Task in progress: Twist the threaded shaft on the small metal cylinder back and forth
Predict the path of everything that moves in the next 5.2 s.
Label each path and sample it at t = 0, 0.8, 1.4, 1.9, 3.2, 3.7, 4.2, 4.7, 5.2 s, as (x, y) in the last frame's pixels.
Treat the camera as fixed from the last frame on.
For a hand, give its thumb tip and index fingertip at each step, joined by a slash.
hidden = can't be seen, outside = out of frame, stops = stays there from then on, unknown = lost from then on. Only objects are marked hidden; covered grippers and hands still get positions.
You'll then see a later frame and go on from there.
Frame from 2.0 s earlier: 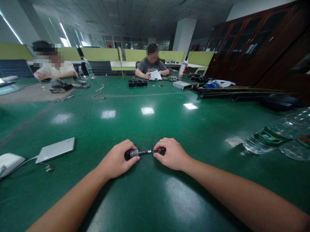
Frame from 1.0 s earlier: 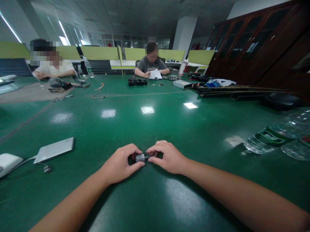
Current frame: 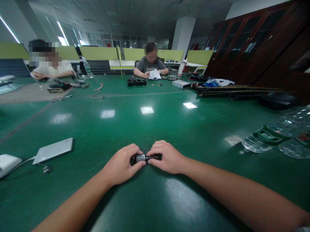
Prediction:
left hand: (144, 162)/(143, 158) (143, 162)/(143, 158) (141, 161)/(141, 157) (141, 160)/(140, 156) (139, 158)/(138, 155) (142, 161)/(141, 155) (144, 164)/(144, 158) stops
right hand: (149, 162)/(146, 159) (150, 162)/(148, 159) (150, 160)/(148, 157) (151, 159)/(149, 156) (156, 151)/(154, 150) (149, 157)/(146, 152) (149, 162)/(146, 159) stops

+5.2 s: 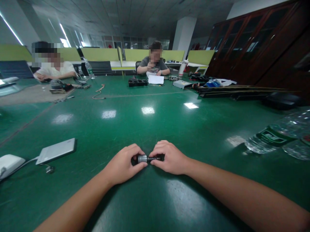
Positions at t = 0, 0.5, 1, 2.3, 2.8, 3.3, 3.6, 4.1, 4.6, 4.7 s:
left hand: (145, 164)/(145, 159) (145, 164)/(144, 160) (145, 163)/(144, 158) (142, 162)/(142, 157) (142, 160)/(141, 156) (141, 159)/(140, 155) (140, 158)/(140, 155) (142, 162)/(141, 156) (146, 164)/(146, 158) (147, 164)/(146, 159)
right hand: (152, 163)/(149, 161) (152, 163)/(150, 161) (152, 163)/(151, 160) (153, 160)/(153, 157) (153, 159)/(152, 156) (154, 157)/(152, 154) (156, 154)/(154, 152) (151, 158)/(148, 153) (150, 163)/(147, 160) (150, 163)/(147, 160)

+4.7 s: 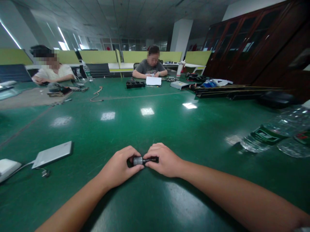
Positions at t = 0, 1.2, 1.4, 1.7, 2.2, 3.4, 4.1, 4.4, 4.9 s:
left hand: (142, 165)/(142, 160) (142, 166)/(141, 161) (142, 165)/(141, 161) (141, 164)/(140, 160) (140, 163)/(139, 159) (138, 161)/(137, 158) (136, 160)/(135, 156) stops
right hand: (146, 165)/(143, 162) (149, 165)/(146, 163) (148, 165)/(147, 162) (148, 164)/(147, 161) (149, 161)/(148, 159) (150, 159)/(149, 157) (150, 159)/(150, 157) (151, 158)/(150, 157) (149, 157)/(147, 155)

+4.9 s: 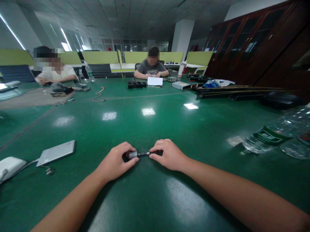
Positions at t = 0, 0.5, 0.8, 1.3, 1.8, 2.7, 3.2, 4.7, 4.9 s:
left hand: (137, 158)/(136, 154) (143, 164)/(142, 157) (144, 163)/(143, 158) (144, 163)/(143, 159) (144, 163)/(143, 159) (144, 162)/(142, 158) (142, 162)/(140, 158) (140, 161)/(138, 158) (138, 160)/(137, 157)
right hand: (150, 155)/(149, 154) (149, 162)/(146, 157) (148, 162)/(144, 158) (148, 162)/(145, 160) (150, 162)/(147, 160) (149, 162)/(148, 159) (150, 160)/(149, 158) (152, 158)/(149, 156) (152, 157)/(149, 155)

